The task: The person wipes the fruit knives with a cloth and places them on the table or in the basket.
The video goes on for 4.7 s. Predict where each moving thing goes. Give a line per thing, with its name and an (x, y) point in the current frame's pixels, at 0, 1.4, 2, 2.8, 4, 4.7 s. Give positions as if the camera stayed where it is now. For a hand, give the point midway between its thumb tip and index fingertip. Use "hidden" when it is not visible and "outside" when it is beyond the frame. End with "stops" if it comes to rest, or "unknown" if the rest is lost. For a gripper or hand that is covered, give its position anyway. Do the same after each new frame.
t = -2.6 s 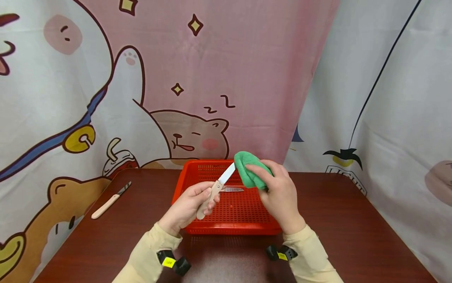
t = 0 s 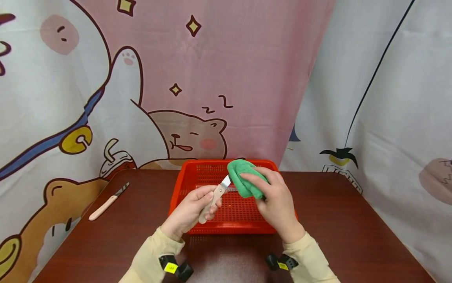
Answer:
green cloth: (245, 178) (265, 173) (247, 182) (236, 191) (254, 177) (265, 176)
right hand: (256, 183) (276, 180) (260, 187) (247, 196) (265, 182) (276, 183)

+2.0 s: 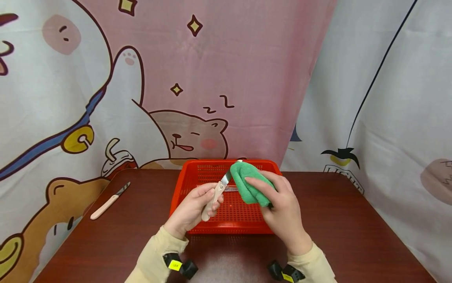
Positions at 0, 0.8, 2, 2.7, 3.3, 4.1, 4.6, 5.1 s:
green cloth: (248, 182) (237, 191) (255, 177) (266, 176) (267, 175) (258, 180) (240, 189) (246, 187)
fruit knife with cream handle: (220, 189) (220, 195) (222, 194) (222, 189) (223, 183) (225, 179) (226, 181) (228, 184)
left hand: (226, 191) (230, 194) (230, 197) (227, 194) (226, 188) (224, 181) (228, 185) (230, 183)
right hand: (261, 188) (248, 196) (266, 182) (277, 183) (279, 183) (268, 187) (249, 194) (252, 192)

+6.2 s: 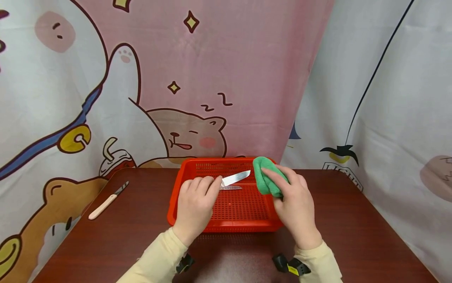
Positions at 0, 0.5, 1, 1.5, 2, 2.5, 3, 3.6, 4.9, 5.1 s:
green cloth: (268, 176) (257, 179) (239, 188) (239, 189) (244, 186) (256, 181) (266, 177) (261, 179) (239, 186) (241, 185)
fruit knife with cream handle: (224, 182) (226, 182) (249, 173) (250, 173) (227, 182) (225, 181) (224, 180) (224, 180) (249, 169) (249, 170)
right hand: (278, 182) (267, 185) (247, 195) (246, 196) (251, 191) (264, 187) (275, 183) (270, 186) (244, 192) (247, 191)

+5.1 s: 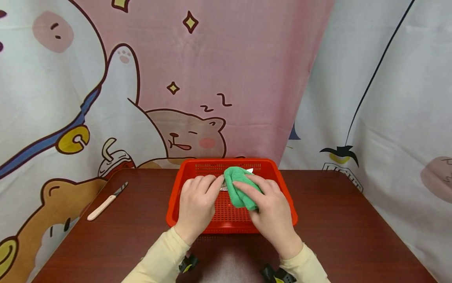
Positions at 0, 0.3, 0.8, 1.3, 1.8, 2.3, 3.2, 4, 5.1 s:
green cloth: (240, 186) (248, 184) (259, 182) (278, 180) (288, 179) stops
fruit knife with cream handle: (249, 171) (226, 181) (225, 180) (224, 173) (227, 164) (224, 164) (224, 176) (224, 191) (220, 195)
left hand: (223, 180) (224, 180) (222, 180) (223, 173) (227, 165) (228, 164) (227, 178) (226, 192) (230, 178)
right hand: (246, 192) (255, 189) (267, 188) (288, 186) (298, 184) stops

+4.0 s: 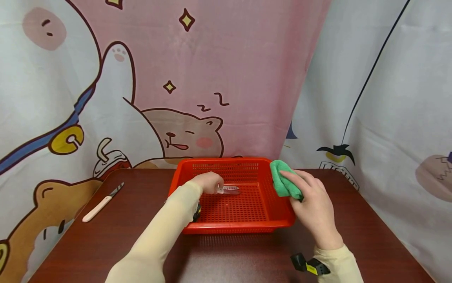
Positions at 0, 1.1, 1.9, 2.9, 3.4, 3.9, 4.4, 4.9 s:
green cloth: (285, 179) (286, 179) hidden (289, 180) (292, 183) stops
left hand: (224, 192) (227, 178) (223, 157) (168, 166) (137, 181) (117, 194) (109, 206) (108, 206)

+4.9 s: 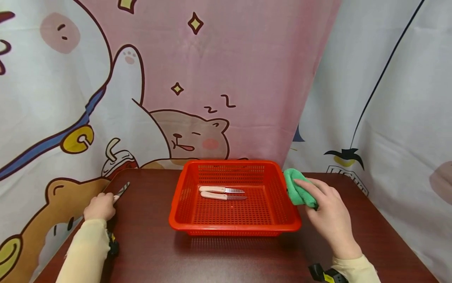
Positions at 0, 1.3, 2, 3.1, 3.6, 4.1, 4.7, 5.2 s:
green cloth: (298, 187) (297, 188) (291, 186) (269, 184) (252, 187) (236, 191) (235, 190) (245, 183)
fruit knife with cream handle: (115, 198) (115, 195) (132, 180) (168, 169) (196, 172) (216, 180) (218, 188) (223, 186)
left hand: (115, 205) (117, 203) (137, 187) (179, 174) (204, 179) (223, 186) (229, 192) (230, 193)
right hand: (306, 193) (304, 193) (299, 191) (278, 189) (262, 192) (245, 195) (243, 195) (255, 186)

